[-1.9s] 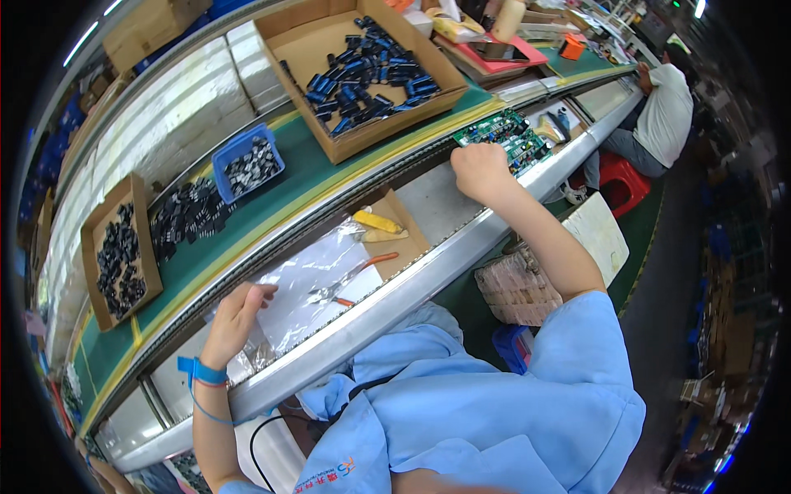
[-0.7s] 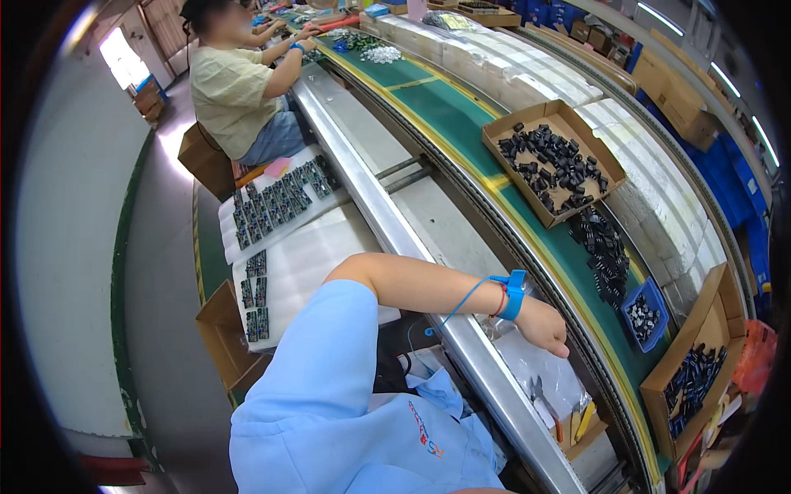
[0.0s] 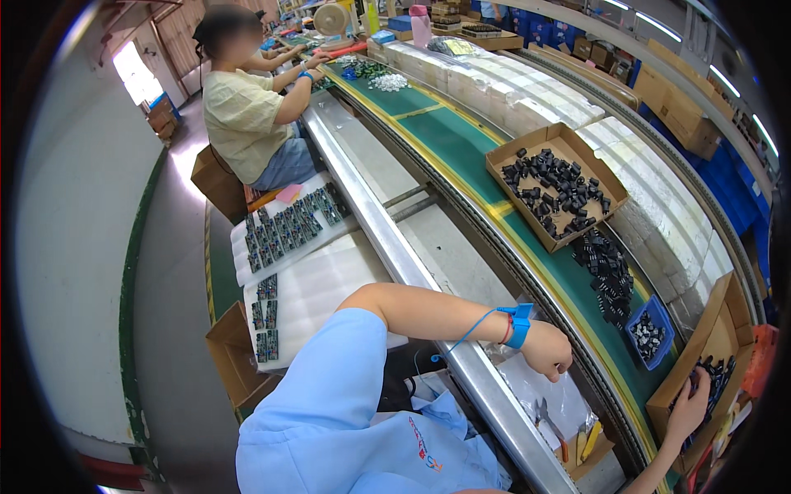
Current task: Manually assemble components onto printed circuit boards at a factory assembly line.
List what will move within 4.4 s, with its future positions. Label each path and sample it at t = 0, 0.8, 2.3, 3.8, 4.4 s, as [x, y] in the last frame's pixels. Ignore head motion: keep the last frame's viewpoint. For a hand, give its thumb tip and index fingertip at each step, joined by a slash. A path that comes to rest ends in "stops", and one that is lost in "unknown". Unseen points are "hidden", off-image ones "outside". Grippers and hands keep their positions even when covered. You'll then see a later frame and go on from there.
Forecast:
large green circuit board: hidden [351, 76] [351, 76] [478, 280] [556, 374]
left hand: [549, 383]/[553, 373] [496, 400]/[497, 388] [462, 189]/[468, 172] [427, 242]/[437, 203] [533, 337]/[559, 308]
right hand: [690, 382]/[699, 369] [673, 400]/[689, 384] [667, 402]/[674, 387] [688, 378]/[692, 373] [634, 323]/[637, 314]

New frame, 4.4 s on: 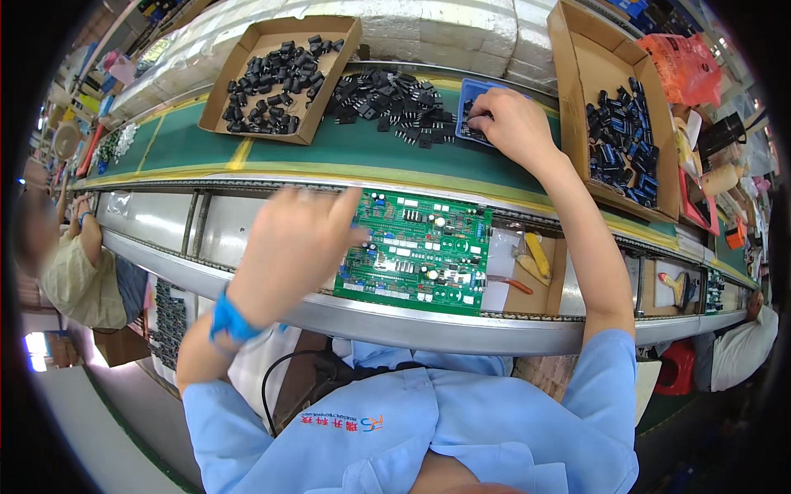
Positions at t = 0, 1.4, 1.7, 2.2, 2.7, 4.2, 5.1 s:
flat black bridge rectifier: hidden [404, 129] [424, 167] [432, 223] hidden [435, 226] [435, 226]
left hand: [357, 239]/[353, 191] [403, 139]/[396, 129] [406, 168]/[420, 161] [415, 228]/[424, 220] [420, 229]/[423, 220] [383, 124]/[371, 111] [390, 150]/[395, 140]
right hand: [475, 122]/[472, 112] [465, 199]/[459, 186] [473, 187]/[465, 177] [505, 123]/[506, 117] [502, 106]/[505, 103] [497, 222]/[491, 208] [460, 249]/[453, 234]

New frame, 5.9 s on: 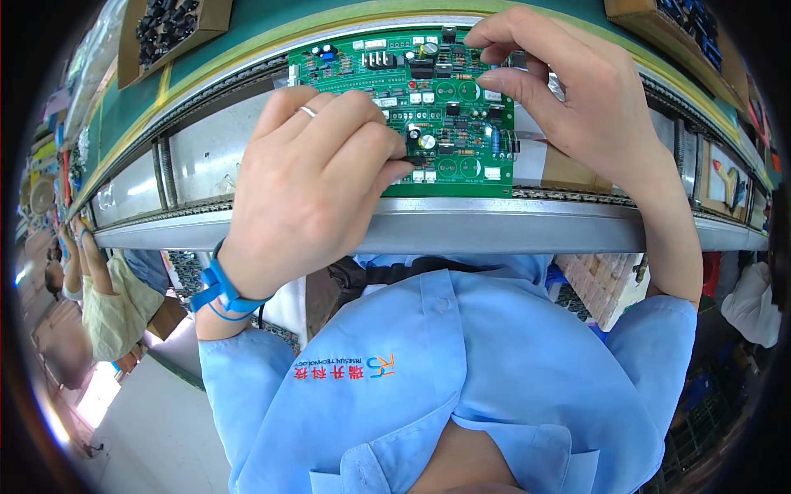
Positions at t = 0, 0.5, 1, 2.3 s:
flat black bridge rectifier: [413, 161] [427, 149] [422, 165] [422, 165]
left hand: [387, 167]/[387, 150] [407, 161]/[402, 146] [288, 117]/[270, 115] [176, 19]/[174, 14]
right hand: [483, 70]/[484, 35] [506, 78]/[511, 40] unknown

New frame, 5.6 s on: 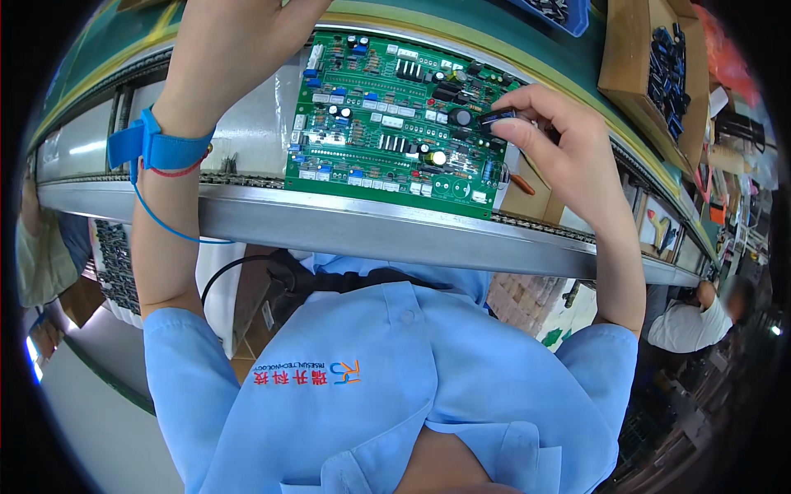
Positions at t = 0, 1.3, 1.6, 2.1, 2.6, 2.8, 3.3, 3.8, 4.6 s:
black cylindrical capacitor: hidden hidden outside [389, 143] [430, 172] [430, 171] hidden hidden [439, 179]
blue-black cylindrical capacitor: [499, 117] [480, 109] stops
blue-black cylindrical capacitor: hidden [565, 118] [569, 116] [573, 78] hidden hidden hidden hidden [492, 172]
left hand: outside outside outside [376, 163]/[389, 128] [411, 185]/[435, 164] [412, 183]/[435, 164] [402, 184]/[425, 169] [411, 185]/[437, 169] [269, 39]/[268, 26]
right hand: [499, 129]/[501, 109] [555, 145]/[541, 83] [558, 128]/[542, 76] [570, 81]/[544, 62] [570, 102]/[545, 83] [566, 105]/[541, 86] [561, 101]/[537, 86] [585, 100]/[556, 91] [497, 188]/[493, 158]

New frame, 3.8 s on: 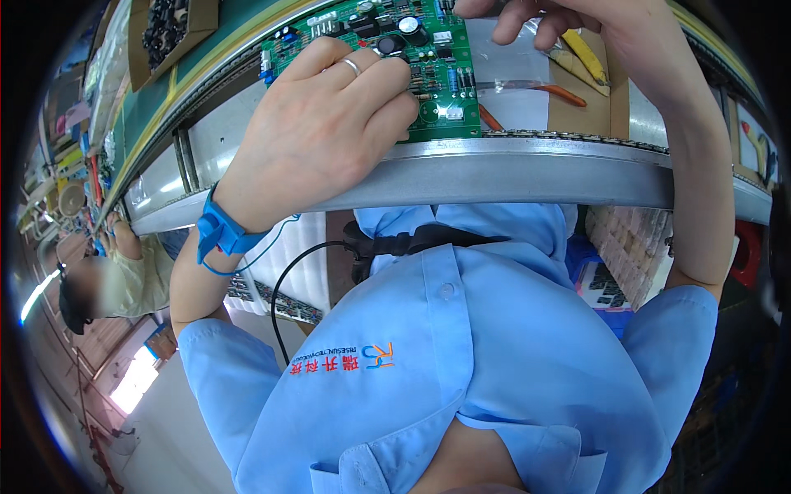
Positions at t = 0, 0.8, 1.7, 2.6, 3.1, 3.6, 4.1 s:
small narrow circuit board: hidden hidden hidden [269, 285] [268, 278] [244, 282] outside
blue-black cylindrical capacitor: hidden [450, 89] [439, 106] hidden hidden hidden hidden
left hand: [393, 132]/[400, 107] [229, 71]/[225, 63] [188, 103]/[183, 98] [271, 280]/[271, 297] [273, 272]/[276, 282] [245, 289]/[244, 283] [203, 6]/outside
right hand: outside [475, 103]/[457, 70] [445, 120]/[455, 95] [509, 60]/[504, 25] [490, 51]/[481, 20] [469, 42]/[455, 4] outside

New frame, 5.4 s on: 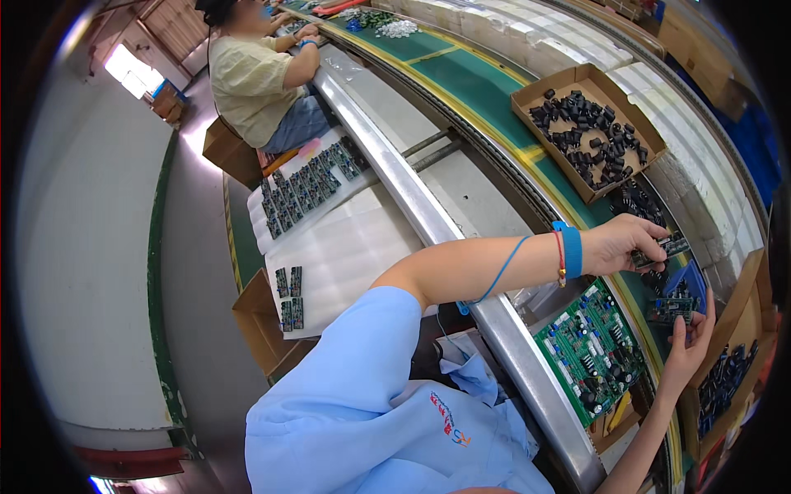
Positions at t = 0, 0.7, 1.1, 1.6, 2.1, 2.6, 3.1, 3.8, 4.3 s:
small narrow circuit board: [660, 249] [628, 280] [616, 326] [611, 328] stops
small narrow circuit board: [674, 309] [663, 327] [665, 330] [662, 334] [663, 333] [643, 349] [581, 364] [582, 350] [577, 347]
left hand: [663, 248]/[669, 238] [628, 284]/[639, 269] [608, 321]/[622, 320] [603, 323]/[618, 323] [596, 326]/[613, 325] [632, 287]/[633, 278] [632, 264]/[631, 258] [610, 313]/[607, 306] [624, 301]/[622, 296]
right hand: [685, 316]/[701, 293] [668, 343]/[678, 326] [667, 354]/[677, 342] [666, 350]/[676, 338] [669, 353]/[678, 341] [653, 372]/[653, 357] [592, 386]/[599, 370] [592, 373]/[597, 361] [588, 368]/[592, 356]

